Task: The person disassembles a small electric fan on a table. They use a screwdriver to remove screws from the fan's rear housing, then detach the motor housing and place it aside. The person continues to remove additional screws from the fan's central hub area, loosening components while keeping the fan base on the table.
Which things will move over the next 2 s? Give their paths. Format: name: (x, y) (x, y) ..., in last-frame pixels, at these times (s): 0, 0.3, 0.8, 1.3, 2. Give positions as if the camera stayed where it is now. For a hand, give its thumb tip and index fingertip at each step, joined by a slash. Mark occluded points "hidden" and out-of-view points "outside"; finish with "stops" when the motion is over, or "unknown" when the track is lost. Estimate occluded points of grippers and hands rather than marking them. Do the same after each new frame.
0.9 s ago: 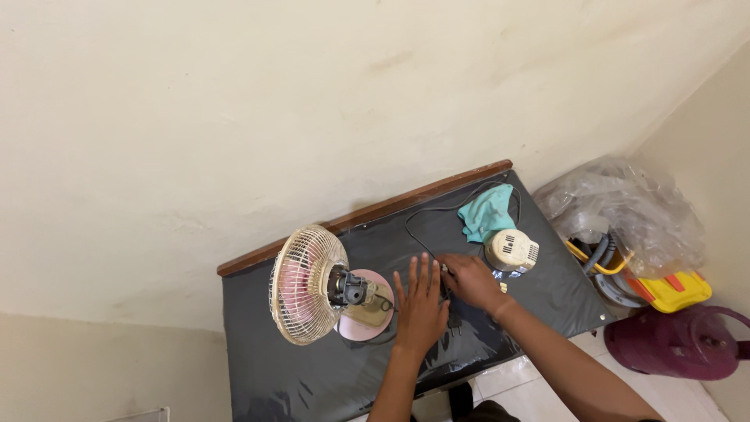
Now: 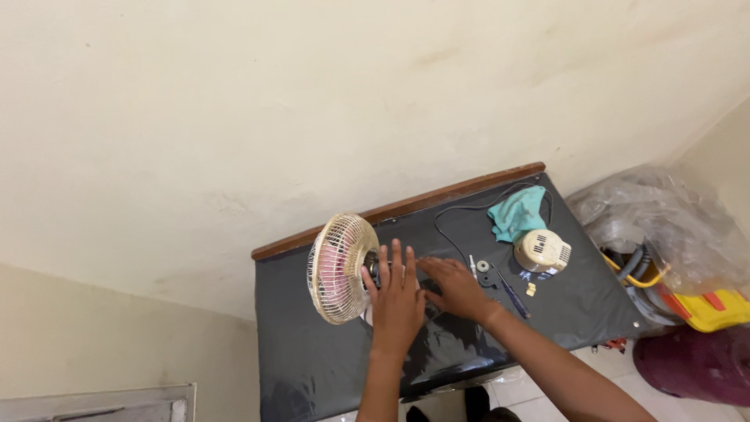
left hand: (423, 291)/(407, 249) (391, 300)/(381, 258) (393, 294)/(381, 261) (390, 290)/(383, 263) (465, 313)/(461, 273)
right hand: (426, 295)/(419, 262) (402, 308)/(402, 273) (395, 299)/(400, 286) (394, 299)/(402, 288) (492, 288)/(494, 271)

